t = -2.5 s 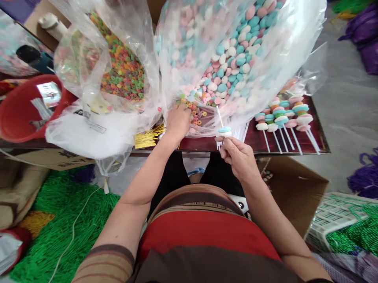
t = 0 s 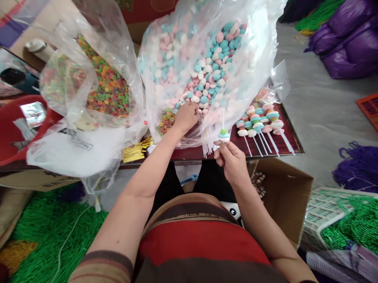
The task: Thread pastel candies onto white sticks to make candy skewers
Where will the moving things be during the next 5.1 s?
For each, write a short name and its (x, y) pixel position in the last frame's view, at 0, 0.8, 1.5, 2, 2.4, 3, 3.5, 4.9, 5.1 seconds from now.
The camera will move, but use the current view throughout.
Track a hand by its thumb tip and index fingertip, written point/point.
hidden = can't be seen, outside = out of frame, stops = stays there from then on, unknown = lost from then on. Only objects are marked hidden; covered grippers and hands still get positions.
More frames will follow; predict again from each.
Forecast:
white stick with stacked candies: (224, 135) (213, 117) (207, 122) (201, 124) (201, 138) (202, 152) (202, 151) (216, 142) (210, 144)
green gummy ring: (224, 131) (213, 112) (205, 116) (198, 118) (198, 133) (199, 147) (199, 147) (215, 139) (209, 140)
blue pastel candy: hidden (202, 130) (198, 130) (193, 132) (190, 132) (188, 129) (191, 132) (214, 134) (208, 137)
pink pastel candy: hidden (193, 127) (197, 133) (193, 135) (193, 135) (193, 135) (192, 135) (213, 131) (207, 134)
left hand: (196, 111)/(198, 111) (197, 125)/(196, 127) (196, 131)/(197, 137) (199, 134)/(197, 136) (193, 132)/(191, 131) (189, 126)/(188, 127) (193, 132)/(191, 131) (188, 124)/(191, 127) (186, 123)/(186, 124)
right hand: (220, 141)/(214, 145) (201, 125)/(203, 131) (200, 133)/(200, 131) (195, 130)/(195, 134) unknown

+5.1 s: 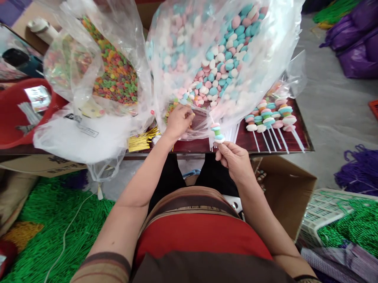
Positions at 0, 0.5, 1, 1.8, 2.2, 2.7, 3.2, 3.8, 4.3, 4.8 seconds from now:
white stick with stacked candies: (219, 137) (208, 137) (210, 137) (206, 138) (224, 126) (232, 122) (220, 107) (216, 113) (214, 115) (208, 142)
green gummy ring: (217, 133) (206, 132) (208, 133) (205, 135) (223, 125) (230, 123) (219, 106) (216, 110) (214, 113) (208, 140)
blue pastel candy: (216, 129) (205, 129) (207, 129) (204, 132) (224, 121) (229, 119) (219, 100) (216, 106) (213, 108) (206, 137)
pink pastel candy: (216, 126) (203, 127) (205, 127) (204, 129) (223, 118) (229, 116) (218, 97) (216, 102) (213, 106) (204, 135)
orange gummy ring: hidden (195, 114) (203, 124) (204, 126) (223, 114) (230, 113) (218, 92) (215, 98) (212, 101) (202, 131)
yellow gummy ring: hidden hidden (191, 114) (202, 124) (224, 113) (229, 111) (218, 90) (215, 95) (211, 99) (201, 130)
white pastel candy: hidden hidden hidden hidden hidden hidden (207, 119) (207, 125) (204, 127) (197, 121)
left hand: (193, 115)/(193, 116) (197, 113)/(194, 116) (195, 111)/(192, 115) (206, 125)/(205, 125) (208, 98)/(208, 97) (202, 91)/(202, 88) (209, 118)/(205, 117) (210, 124)/(202, 126) (209, 127)/(204, 125) (200, 120)/(195, 120)
right hand: (217, 142)/(213, 147) (208, 142)/(202, 146) (209, 142)/(204, 147) (205, 142)/(200, 148) (218, 133)/(213, 139) (228, 130)/(221, 135) (209, 116)/(209, 120) (210, 122)/(207, 124) (210, 125)/(208, 127) (212, 153)/(203, 155)

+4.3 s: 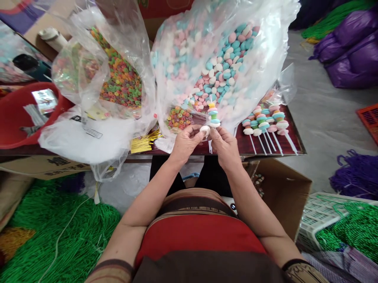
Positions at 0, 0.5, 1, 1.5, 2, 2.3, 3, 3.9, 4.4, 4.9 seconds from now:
white stick with stacked candies: (214, 119) (209, 144) (211, 145) (212, 145) (205, 141) (206, 141) (281, 120) (277, 117) stops
green gummy ring: (214, 116) (208, 142) (210, 143) (212, 144) (204, 140) (204, 141) hidden hidden hidden hidden
blue pastel candy: (213, 112) (207, 139) (208, 141) (209, 141) (203, 138) (202, 139) hidden hidden hidden hidden
pink pastel candy: (213, 110) (205, 137) (207, 138) (208, 139) (202, 135) (200, 137) hidden hidden hidden hidden
orange gummy ring: (212, 106) (203, 134) (205, 135) (205, 137) (200, 132) (198, 134) hidden hidden hidden hidden
yellow gummy ring: (211, 104) (202, 132) (204, 133) (204, 134) (199, 131) hidden hidden hidden hidden hidden
white pastel candy: (205, 130) (198, 124) (200, 126) (201, 128) (197, 126) (196, 130) hidden hidden hidden hidden
left hand: (209, 129)/(204, 128) (201, 123)/(196, 124) (203, 128)/(199, 126) (206, 130)/(203, 128) (195, 119)/(195, 116) (199, 118)/(200, 125) (190, 116)/(187, 114) (198, 132)/(203, 131) (197, 134)/(203, 131) (215, 135)/(219, 133)
right hand: (210, 128)/(208, 130) (212, 154)/(203, 156) (213, 154)/(208, 161) (218, 154)/(209, 158) (206, 148)/(203, 151) (208, 147)/(208, 153) (274, 126)/(268, 123) (228, 133)/(227, 132) (227, 133)/(224, 128) (221, 169)/(217, 157)

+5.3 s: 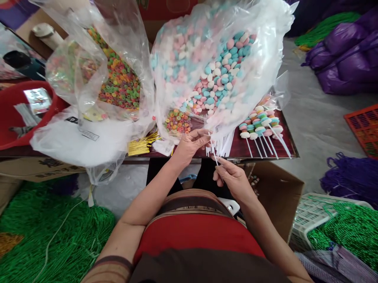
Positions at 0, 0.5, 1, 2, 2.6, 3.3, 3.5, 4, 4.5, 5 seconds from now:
white plastic stick: (215, 157) (216, 137) (233, 140) (229, 133) (232, 141) (216, 124) (212, 119) (211, 122) (224, 120) (217, 123)
white pastel candy: hidden hidden hidden hidden hidden (205, 119) (202, 125) (200, 130) (206, 126) (200, 132)
left hand: (213, 136)/(211, 134) (192, 124)/(190, 126) (202, 138)/(203, 138) (201, 109)/(205, 111) unknown
right hand: (214, 166)/(209, 157) (225, 146)/(219, 138) (228, 137)/(221, 142) (224, 132)/(218, 128) (226, 137)/(221, 134) unknown

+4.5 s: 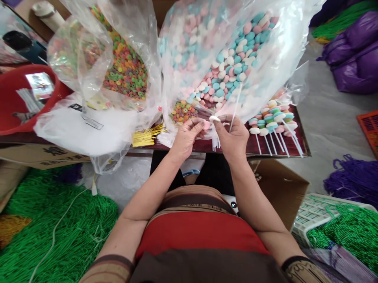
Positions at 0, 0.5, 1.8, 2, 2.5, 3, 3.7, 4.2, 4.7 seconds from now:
white plastic stick: (234, 112) (227, 115) (226, 133) (217, 139) (212, 143) (214, 145) (221, 136) (223, 137) (206, 137)
white pastel candy: (215, 119) (207, 125) (197, 125) (200, 123) (203, 123) (208, 129) (222, 137) (224, 139) (206, 137)
pink pastel candy: (206, 124) (206, 129) (195, 128) (199, 126) (202, 126) (206, 132) (221, 134) (223, 136) (205, 135)
left hand: (208, 120)/(204, 122) (209, 122)/(204, 123) (199, 122)/(197, 123) (202, 121)/(199, 121) (204, 123)/(203, 122) (205, 130)/(208, 128) (196, 118)/(195, 116) (190, 123)/(193, 120) (195, 115)/(193, 114)
right hand: (212, 119)/(214, 120) (207, 123)/(209, 122) (220, 135)/(212, 123) (213, 145)/(204, 136) (210, 144)/(202, 145) (213, 147)/(208, 154) (220, 140)/(213, 147) (222, 141)/(214, 147) (204, 143)/(198, 147)

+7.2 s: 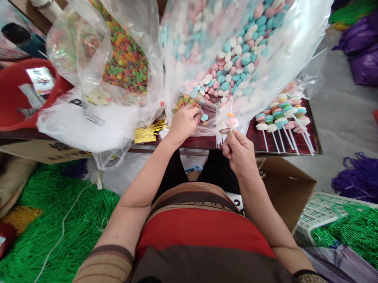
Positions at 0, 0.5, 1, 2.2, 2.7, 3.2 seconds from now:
white plastic stick: (232, 125) (225, 131) (224, 132) (217, 132) (233, 125) (235, 126)
white pastel candy: (232, 124) (225, 131) (224, 132) (218, 132) (234, 125) (236, 126)
pink pastel candy: (232, 121) (225, 127) (223, 129) (216, 130) (233, 123) (235, 124)
orange gummy ring: (231, 116) (222, 122) (221, 124) (214, 127) (232, 120) (234, 121)
blue pastel candy: (204, 117) (204, 117) (204, 117) (204, 117) (205, 116) (205, 100)
left hand: (202, 113)/(204, 114) (200, 117)/(202, 118) (202, 123)/(203, 126) (220, 120)/(215, 127) (205, 113)/(206, 117) (204, 99)/(205, 100)
right hand: (227, 129)/(218, 132) (222, 135)/(214, 139) (221, 136)/(213, 140) (213, 136)/(206, 141) (230, 128)/(223, 132) (232, 130)/(225, 132)

